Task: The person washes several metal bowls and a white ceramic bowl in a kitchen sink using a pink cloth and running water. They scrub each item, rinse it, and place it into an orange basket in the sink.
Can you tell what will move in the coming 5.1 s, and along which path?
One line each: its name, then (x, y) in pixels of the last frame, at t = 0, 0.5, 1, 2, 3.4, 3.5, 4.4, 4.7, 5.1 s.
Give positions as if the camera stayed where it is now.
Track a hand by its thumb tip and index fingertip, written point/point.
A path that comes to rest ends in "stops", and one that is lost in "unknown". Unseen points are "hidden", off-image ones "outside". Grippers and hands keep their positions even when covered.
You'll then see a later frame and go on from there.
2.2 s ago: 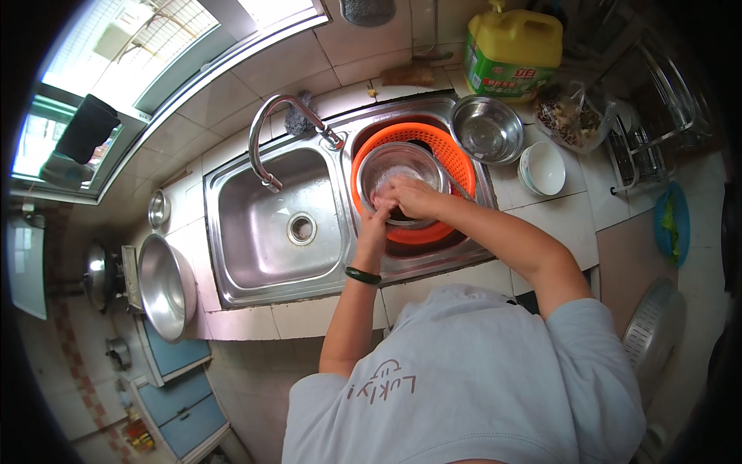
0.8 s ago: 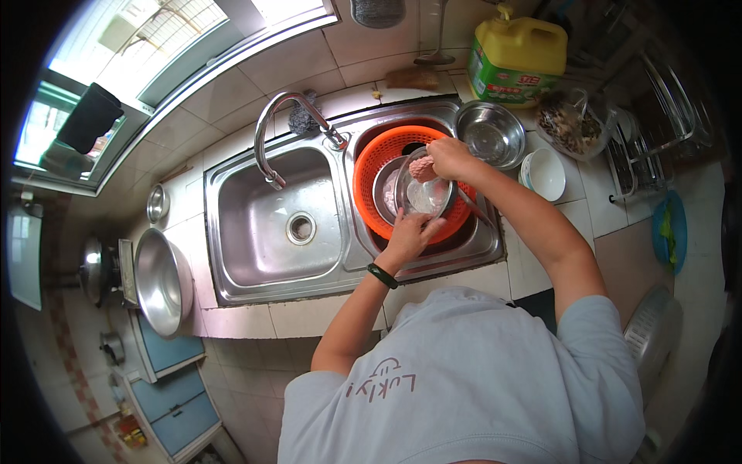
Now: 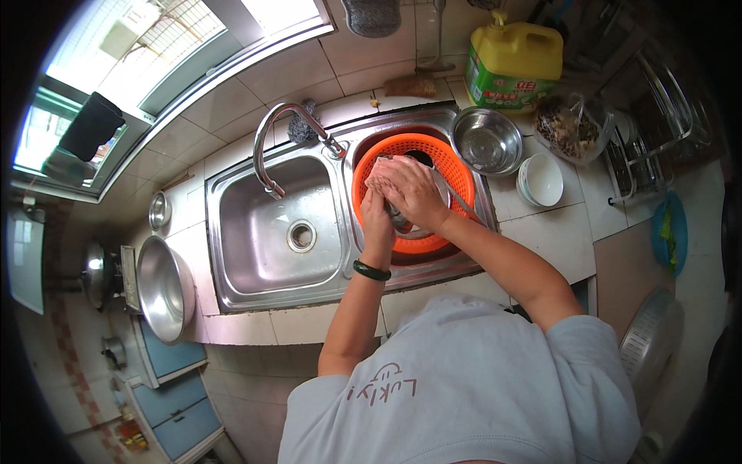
steel bowl: (403, 202) (389, 189) (395, 193) (386, 189) (483, 140) stops
shallow steel dish: (429, 209) (429, 209) (429, 209) (429, 209) (414, 198) (414, 199) (406, 203) (406, 215) (387, 206)
pink cloth: (380, 172) (427, 172) (379, 180) (414, 168) (424, 211) (420, 208) (395, 221) (402, 193) (403, 228)
left hand: (376, 184)/(386, 173) (346, 188)/(362, 175) (361, 188)/(374, 177) (346, 194)/(358, 193) (378, 197)/(373, 179) (381, 201)/(375, 186) (382, 216)/(381, 200) (381, 232)/(385, 214) (371, 229)/(367, 210)
right hand: (385, 188)/(380, 168) (432, 164)/(418, 159) (380, 200)/(374, 182) (409, 147)/(395, 144) (417, 200)/(418, 192) (416, 202)/(418, 191) (400, 218)/(393, 212) (397, 205)/(394, 201) (404, 229)/(398, 226)

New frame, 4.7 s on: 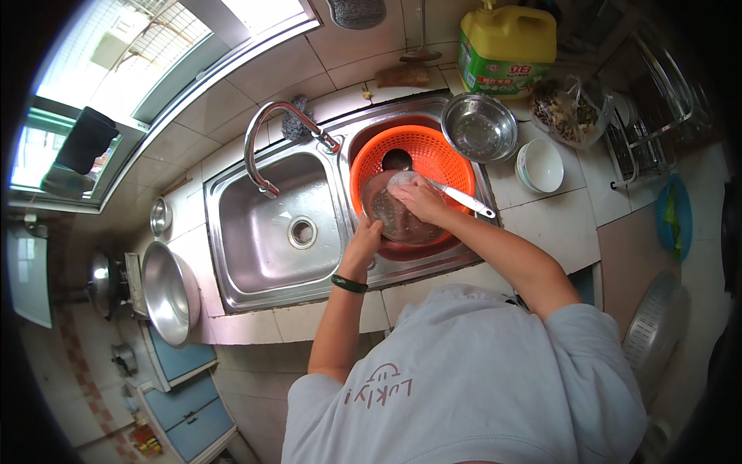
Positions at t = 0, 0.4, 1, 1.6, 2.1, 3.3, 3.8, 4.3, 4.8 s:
shallow steel dish: (402, 208) (381, 199) (386, 199) (409, 197) (402, 200) (386, 183) (384, 192) (388, 193) (403, 212)
pink cloth: (400, 184) (402, 220) (400, 227) (380, 201) (396, 175) (401, 214) (409, 179) (403, 185) (382, 183)
left hand: (380, 225)/(383, 206) (370, 223)/(365, 204) (372, 228)/(363, 203) (386, 226)/(378, 200) (383, 227)/(372, 201) (365, 216)/(350, 180) (362, 217)/(353, 179) (366, 214)/(353, 181) (372, 217)/(365, 186)
right hand: (395, 196)/(392, 193) (403, 221)/(397, 218) (404, 231)/(397, 229) (382, 206)/(380, 205) (396, 184)/(394, 181) (407, 216)/(400, 214) (419, 184)/(414, 184) (410, 166)/(400, 163) (383, 176)/(381, 165)

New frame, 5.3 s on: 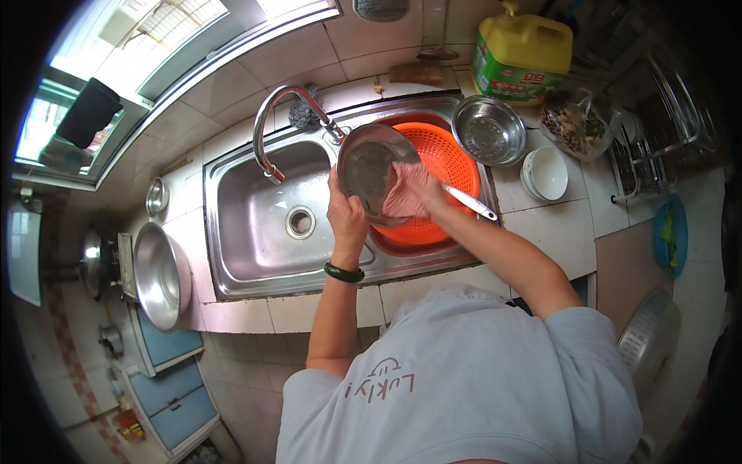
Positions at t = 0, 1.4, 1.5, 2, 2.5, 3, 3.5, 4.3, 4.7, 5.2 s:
shallow steel dish: (379, 174) (389, 170) (392, 174) (393, 183) (384, 171) (400, 196) (380, 163) (390, 176) (386, 170) (393, 188)
pink cloth: (405, 191) (425, 172) (428, 168) (407, 142) (415, 182) (374, 172) (397, 209) (419, 168) (414, 186) (408, 189)
left hand: (349, 198)/(338, 163) (362, 196)/(351, 173) (360, 196)/(352, 173) (358, 175)/(358, 161) (353, 177)/(352, 165) (371, 182)/(373, 171) (353, 187)/(345, 174) (357, 178)/(360, 167) (354, 180)/(353, 168) (361, 180)/(362, 166)
right hand: (402, 180)/(404, 171) (419, 161)/(413, 154) (421, 155)/(415, 146) (404, 149)/(396, 139) (409, 173)/(409, 161) (382, 164)/(379, 158) (397, 200)/(392, 193) (421, 159)/(415, 148) (412, 176)/(410, 164) (389, 152)/(382, 145)

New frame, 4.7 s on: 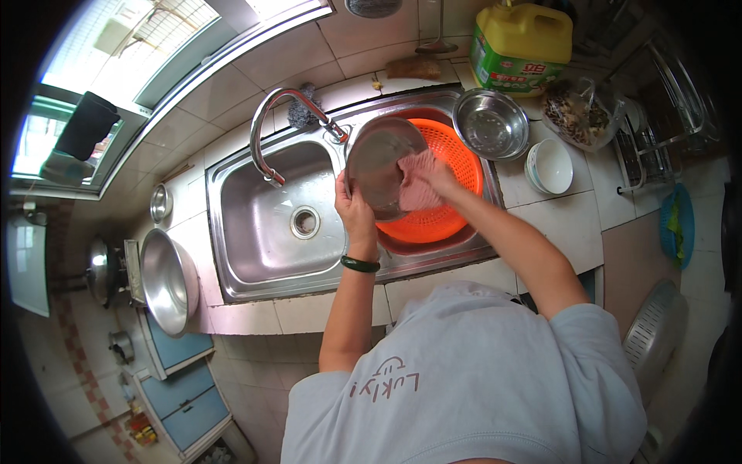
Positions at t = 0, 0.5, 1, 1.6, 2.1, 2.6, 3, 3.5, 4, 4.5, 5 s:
shallow steel dish: (387, 168) (396, 185) (382, 148) (401, 190) (380, 166) (397, 183) (377, 175) (397, 182) (405, 184) (401, 190) (358, 187)
pink cloth: (417, 182) (411, 186) (405, 189) (376, 156) (406, 200) (382, 141) (419, 190) (384, 186) (386, 172) (402, 162) (398, 179)
left hand: (355, 179)/(354, 167) (363, 179)/(363, 165) (359, 173)/(351, 159) (363, 179)/(367, 165) (348, 179)/(345, 168) (361, 181)/(360, 166) (343, 189)/(341, 178) (353, 184)/(357, 178) (359, 182)/(365, 175) (357, 185)/(362, 177) (316, 195)/(320, 184)
right hand: (414, 172)/(412, 161) (390, 150)/(383, 143) (405, 180)/(400, 169) (389, 153)/(382, 149) (404, 190)/(404, 179) (392, 138)/(382, 131) (419, 180)/(429, 163) (403, 203)/(382, 191) (395, 182)/(380, 180) (405, 177)/(394, 171) (413, 202)/(393, 193)

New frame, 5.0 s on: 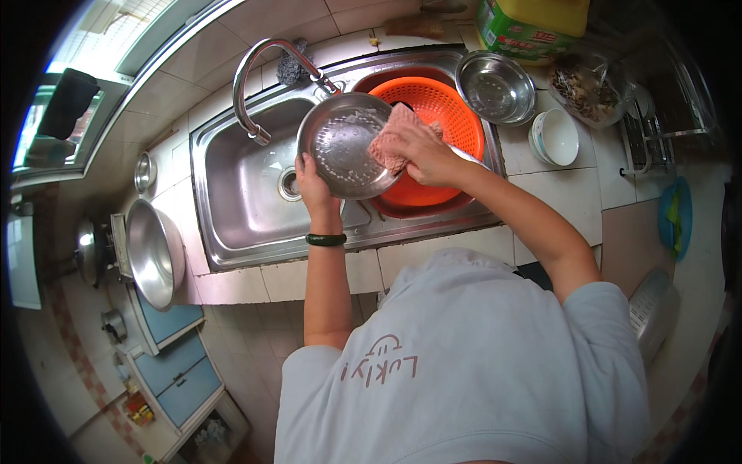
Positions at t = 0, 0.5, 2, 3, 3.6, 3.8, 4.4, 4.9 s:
steel bowl: (495, 88) (495, 88) (495, 88) (495, 88) (493, 86) (492, 85) (407, 145) (421, 146)
steel bowl: hidden hidden hidden hidden (491, 89) (490, 88) (404, 148) hidden
shallow steel dish: (350, 145) (369, 160) (365, 159) (406, 154) (416, 150) (417, 150) (443, 164) (443, 164)
pink cloth: (394, 138) (365, 144) (360, 163) (413, 148) (431, 144) (432, 144) (440, 148) (448, 152)
long metal ladle: (463, 154) (463, 154) (463, 154) (453, 117) (456, 123) stops
left hand: (305, 154)/(310, 142) (321, 163)/(328, 152) (318, 157)/(324, 148) (371, 142)/(370, 131) (389, 145)/(382, 124) (395, 141)/(390, 125) (344, 163)/(331, 148) (275, 151)/(251, 131)
right hand: (410, 163)/(388, 152) (375, 157)/(372, 148) (439, 183)/(444, 184) (506, 123)/(498, 130) (507, 112)/(498, 123) (501, 113)/(496, 118) (433, 153)/(432, 159) (559, 135)/(560, 135)

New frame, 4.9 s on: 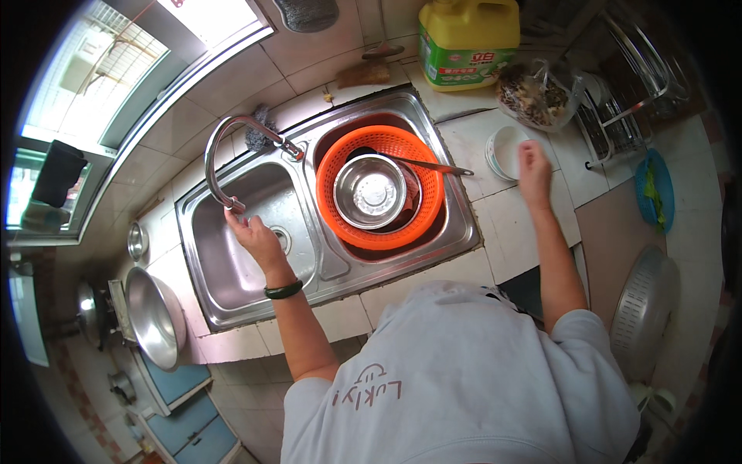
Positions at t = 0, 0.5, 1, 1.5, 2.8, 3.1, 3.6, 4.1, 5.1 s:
stack of white ceramic bowls: (511, 153) (508, 151) (405, 177) (360, 191) (373, 188) stops
curved chrome faucet: (219, 132) (262, 120) stops
left hand: (252, 218)/(229, 200) (332, 193)/(318, 159) (306, 175)/(300, 147) (299, 183)/(285, 159) (348, 143)/(357, 145) (347, 139)/(352, 132) (357, 150)/(359, 145) (326, 147)/(345, 138) (354, 142)/(360, 137)
right hand: (516, 149)/(517, 149) (514, 164)/(512, 157) (418, 175)/(410, 166) (380, 185)/(377, 175) (351, 170)/(344, 163) (437, 161)/(428, 146) (458, 154)/(476, 128) (347, 136)/(340, 144) (514, 153)/(522, 142)

